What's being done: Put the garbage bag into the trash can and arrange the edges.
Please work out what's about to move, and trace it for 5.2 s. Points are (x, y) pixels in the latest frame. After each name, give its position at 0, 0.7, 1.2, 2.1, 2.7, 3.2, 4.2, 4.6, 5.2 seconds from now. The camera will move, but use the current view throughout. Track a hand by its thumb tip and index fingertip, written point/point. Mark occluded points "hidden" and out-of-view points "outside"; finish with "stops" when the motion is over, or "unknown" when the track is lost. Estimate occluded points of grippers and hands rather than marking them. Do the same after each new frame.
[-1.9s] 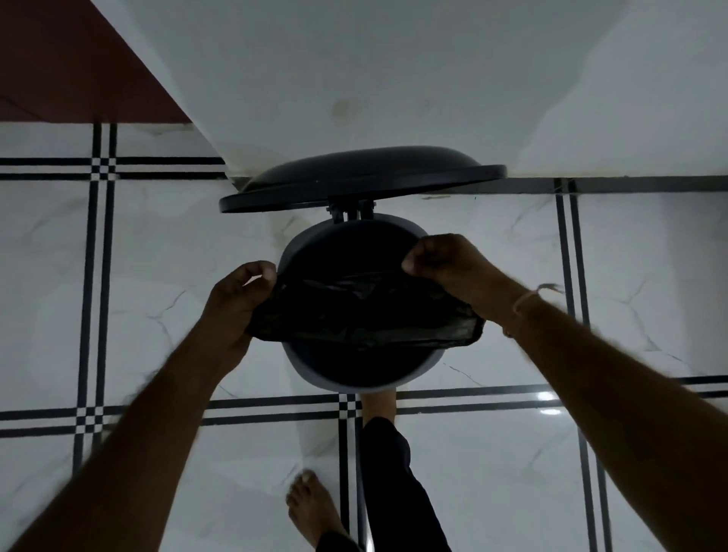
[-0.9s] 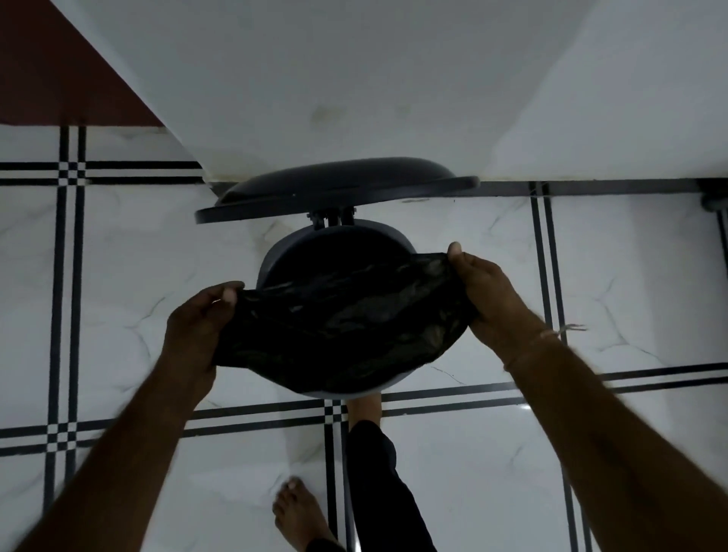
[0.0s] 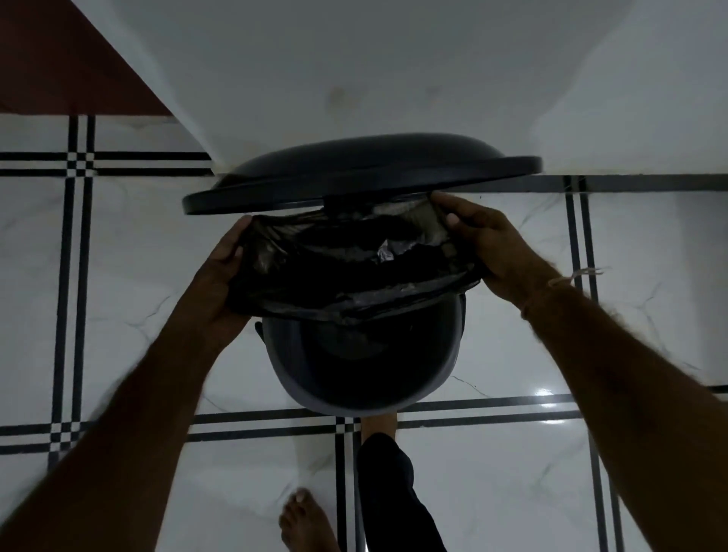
black garbage bag: (355, 264) (356, 291) (359, 301) (359, 315) (360, 316) (366, 314) stops
left hand: (247, 253)/(257, 225) (262, 323)/(275, 318) (262, 371)/(281, 369) (320, 424)/(323, 426) (313, 410)/(321, 414) (317, 398)/(327, 396) (298, 366)/(294, 367) (305, 361)/(305, 357) (280, 280)/(283, 285)
right hand: (448, 223)/(436, 205) (469, 292)/(456, 288) (480, 307)/(475, 322) (396, 374)/(383, 382) (468, 365)/(450, 370) (469, 371)/(438, 369) (476, 321)/(450, 324) (456, 346)/(457, 339) (465, 260)/(454, 279)

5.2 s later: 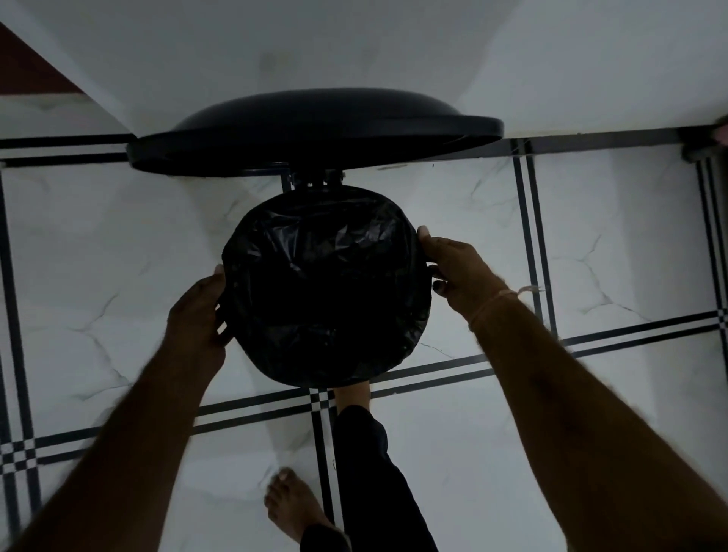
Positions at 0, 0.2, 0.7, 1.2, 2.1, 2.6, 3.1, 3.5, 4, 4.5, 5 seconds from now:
left hand: (230, 266)/(234, 271) (221, 252)/(241, 257) (233, 228)/(246, 234) (240, 249)/(247, 254) (234, 328)/(257, 324) unknown
right hand: (417, 229)/(409, 249) (412, 226)/(408, 250) (383, 194)/(381, 210) (394, 209)/(394, 227) (331, 291)/(332, 292) unknown

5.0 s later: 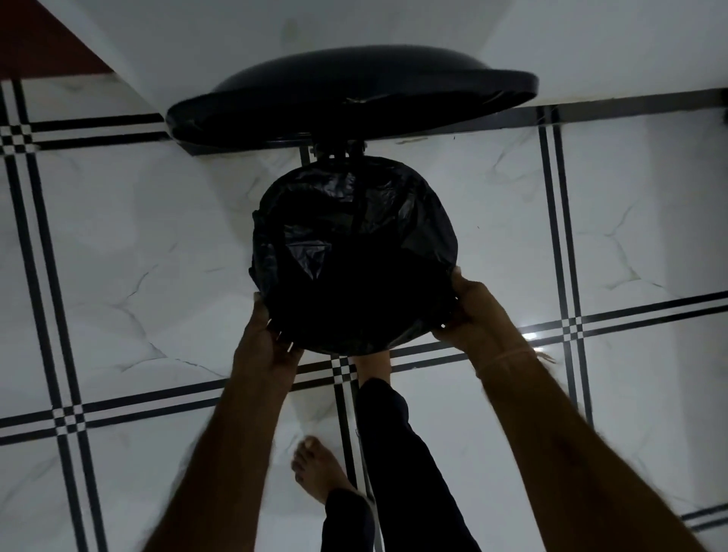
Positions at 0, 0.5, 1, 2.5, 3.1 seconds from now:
left hand: (267, 292)/(287, 294) (255, 273)/(271, 277) (259, 289)/(281, 284) (239, 199)/(251, 232) (180, 239)/(214, 238)
right hand: (451, 264)/(434, 275) (452, 252)/(444, 266) (451, 268)/(439, 272) (422, 157)/(423, 176) (530, 155)/(508, 159)

